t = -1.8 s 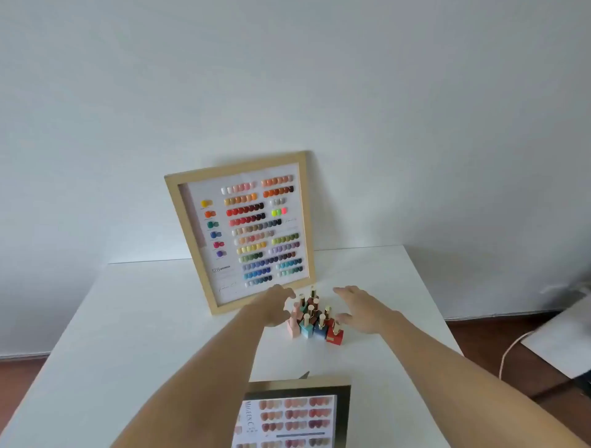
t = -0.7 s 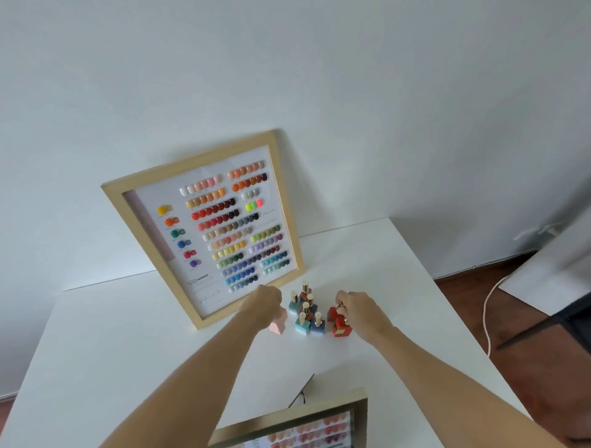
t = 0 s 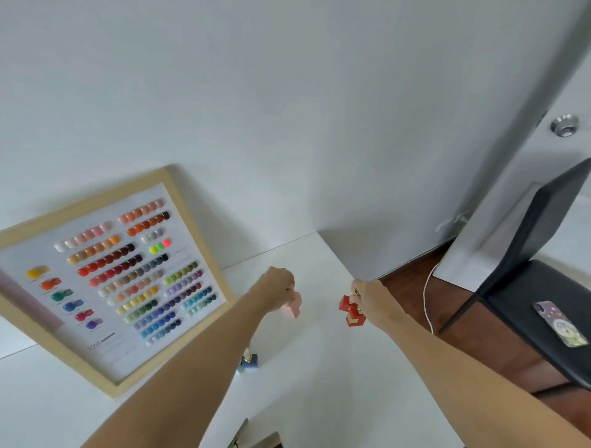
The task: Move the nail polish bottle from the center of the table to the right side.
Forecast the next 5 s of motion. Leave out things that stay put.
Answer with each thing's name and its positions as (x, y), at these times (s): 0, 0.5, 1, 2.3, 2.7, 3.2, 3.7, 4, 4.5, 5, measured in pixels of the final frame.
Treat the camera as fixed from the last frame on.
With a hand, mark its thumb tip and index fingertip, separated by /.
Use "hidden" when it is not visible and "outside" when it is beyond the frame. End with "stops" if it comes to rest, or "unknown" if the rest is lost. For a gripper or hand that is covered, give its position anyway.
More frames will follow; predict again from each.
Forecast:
pair of pale pink nail polish bottles: (293, 305) (340, 297) (343, 297) (338, 289) stops
pair of red nail polish bottles: (352, 312) (356, 296) (352, 291) stops
pair of dark blue nail polish bottles: (250, 360) (250, 360) (250, 360) (250, 360) (251, 356) (254, 346) (329, 325) (354, 318) (350, 310) (352, 305)
turquoise nail polish bottle: (223, 342) (223, 342) (223, 342) hidden (223, 347) (222, 337) (285, 319) (321, 323) hidden hidden
dusty rose nail polish bottle: (237, 329) (237, 329) (237, 329) (237, 329) (235, 329) (232, 322) (296, 308) (330, 312) (340, 310) (342, 306)
left hand: (284, 290)/(288, 292) (337, 284)/(333, 285) (335, 281)/(335, 284) (227, 340)/(239, 307) (231, 320)/(232, 320) (222, 310)/(225, 312) (289, 295)/(290, 296) (326, 301)/(326, 307) (337, 298)/(337, 280) (341, 303)/(341, 279)
right hand: (356, 294)/(358, 298) (361, 282)/(362, 284) (356, 283)/(355, 277) (242, 369)/(238, 327) (242, 347)/(233, 329) (252, 341)/(250, 334) (333, 309)/(331, 308) (363, 313)/(359, 312) (357, 298)/(351, 293) (356, 303)/(352, 288)

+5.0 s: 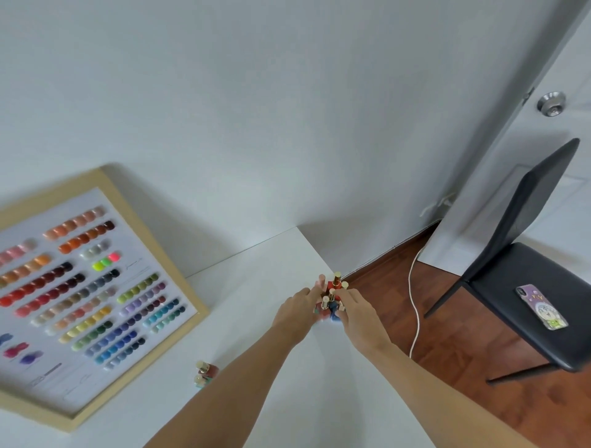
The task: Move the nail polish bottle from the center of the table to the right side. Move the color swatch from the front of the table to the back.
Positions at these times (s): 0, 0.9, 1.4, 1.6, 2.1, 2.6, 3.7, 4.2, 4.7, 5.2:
turquoise nail polish bottle: (200, 381) (200, 381) (203, 390) (191, 392) (232, 364) (320, 338) (320, 328) stops
dusty rose nail polish bottle: (209, 370) (209, 370) (208, 372) (206, 374) (267, 355) (342, 335) (335, 328) stops
left hand: (322, 309)/(322, 282) (201, 392)/(188, 383) (194, 378)/(190, 375) (180, 379)/(180, 380) (221, 355)/(227, 353) (312, 331)/(309, 339) (305, 319)/(309, 309) (205, 390)/(208, 361) outside outside
right hand: (338, 309)/(334, 292) (238, 356)/(229, 350) (212, 366)/(197, 357) (202, 370)/(196, 367) (272, 345)/(268, 348) (348, 332)/(341, 325) (336, 311)/(331, 305) (290, 360)/(280, 351) outside outside

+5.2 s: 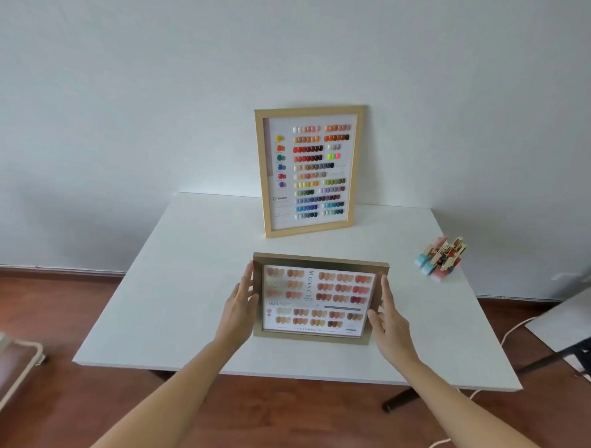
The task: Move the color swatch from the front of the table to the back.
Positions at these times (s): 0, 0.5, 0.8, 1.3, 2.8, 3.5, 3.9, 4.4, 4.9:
small bronze-framed color swatch: (318, 299) (310, 296) (278, 272) (209, 230) (189, 230) (187, 226) stops
left hand: (253, 294)/(252, 260) (249, 293)/(247, 259) (213, 274)/(212, 238) (145, 226)/(138, 191) (140, 233)/(112, 201) (213, 163)/(188, 130) (267, 175)/(259, 142) (268, 176)/(264, 143) (270, 166)/(268, 133)
right hand: (367, 308)/(383, 277) (366, 299)/(375, 257) (331, 271)/(338, 228) (255, 229)/(252, 188) (235, 230)/(234, 195) (290, 205)/(295, 174) (343, 182)/(353, 153) (349, 184)/(357, 148) (353, 183)/(361, 150)

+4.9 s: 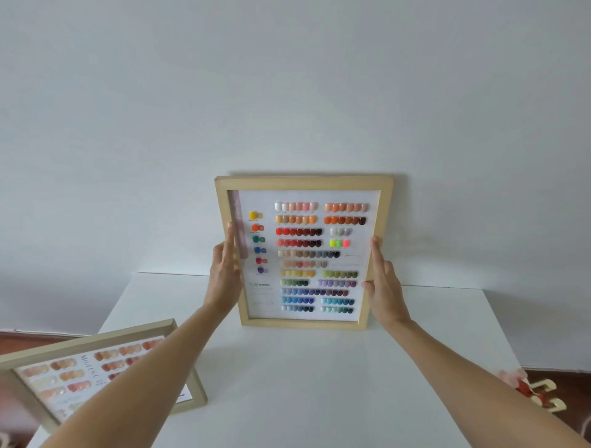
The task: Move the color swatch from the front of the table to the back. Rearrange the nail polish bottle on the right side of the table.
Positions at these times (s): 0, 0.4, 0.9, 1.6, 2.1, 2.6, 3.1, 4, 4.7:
pair of pale pink nail polish bottles: (511, 379) (511, 379) (511, 379) (511, 379) (511, 379) (511, 379) (512, 378) (471, 328) (458, 295)
pair of red nail polish bottles: (534, 393) (534, 393) (534, 393) (534, 393) (534, 393) (534, 393) (531, 392) (500, 332) (467, 290)
large wood-framed color swatch: (304, 252) (307, 247) (308, 247) (293, 243) stops
left hand: (239, 263)/(229, 222) (240, 257)/(232, 217) (243, 258)/(231, 215) (290, 322)/(289, 285) (405, 393)/(413, 370) (522, 398)/(520, 377) (533, 379)/(532, 368) (464, 309)/(465, 311) (452, 274)/(449, 275)
right hand: (367, 280)/(376, 238) (366, 275)/(378, 235) (368, 280)/(384, 235) (412, 371)/(423, 331) outside/(523, 439) outside (550, 395)/(546, 372) (518, 318)/(511, 313) (481, 279)/(474, 273)

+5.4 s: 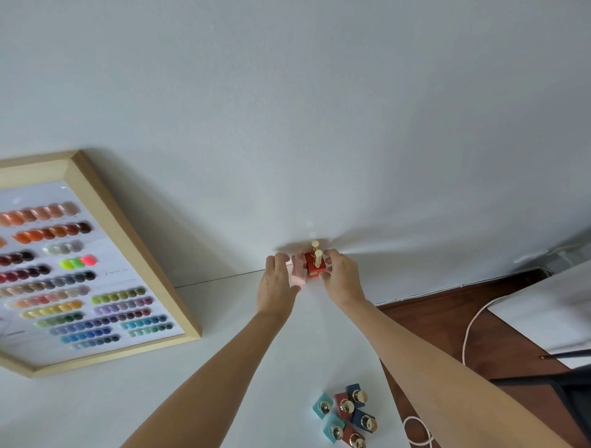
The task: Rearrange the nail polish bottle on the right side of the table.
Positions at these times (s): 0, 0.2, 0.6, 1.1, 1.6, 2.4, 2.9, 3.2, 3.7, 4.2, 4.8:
pair of dark blue nail polish bottles: (361, 408) (361, 408) (361, 408) (361, 408) (361, 408) (365, 397) (356, 400) (359, 397) (348, 379) (295, 304) (278, 274)
turquoise nail polish bottle: (323, 406) (323, 406) (323, 406) (323, 406) (323, 406) (317, 411) (312, 415) (311, 416) (304, 396) (269, 311) (269, 279)
turquoise nail polish bottle: (333, 429) (333, 429) (333, 429) (333, 429) (327, 426) (318, 421) hidden hidden hidden hidden hidden
left hand: (296, 288)/(289, 265) (296, 278)/(289, 272) (301, 282)/(294, 278) (299, 350)/(312, 346) (347, 437)/(344, 416) (307, 411)/(315, 403) (304, 411)/(317, 396) (301, 412)/(312, 399) (293, 386)/(303, 378) (262, 306)/(269, 299) (262, 275)/(272, 269)
right hand: (326, 271)/(323, 256) (324, 269)/(318, 267) (326, 274)/(326, 280) (359, 330)/(354, 323) (374, 447)/(351, 379) (391, 402)/(390, 400) (350, 385)/(368, 378) (372, 389)/(372, 383) (360, 361)/(351, 355) (307, 288)/(297, 286) (289, 271)/(280, 269)

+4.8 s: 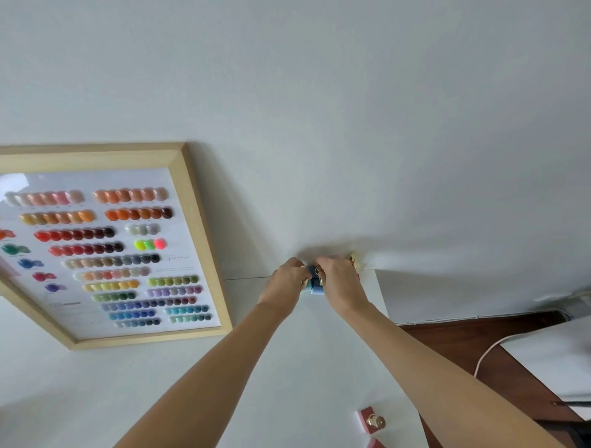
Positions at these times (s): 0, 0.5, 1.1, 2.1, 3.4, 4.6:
turquoise nail polish bottle: (307, 285) (300, 273) (305, 270) stops
dusty rose nail polish bottle: (370, 420) (370, 420) (370, 420) (370, 420) (306, 321) (291, 282)
dusty rose nail polish bottle: (375, 443) (375, 443) (375, 443) (375, 443) (288, 296) (289, 271)
left hand: (300, 280)/(309, 276) (310, 300)/(293, 272) (320, 288)/(306, 287) outside (290, 295)/(286, 295) (285, 287)/(287, 287)
right hand: (328, 279)/(320, 276) (328, 283)/(323, 258) (345, 283)/(348, 276) (397, 410)/(381, 405) (323, 318)/(316, 317) (353, 287)/(362, 269)

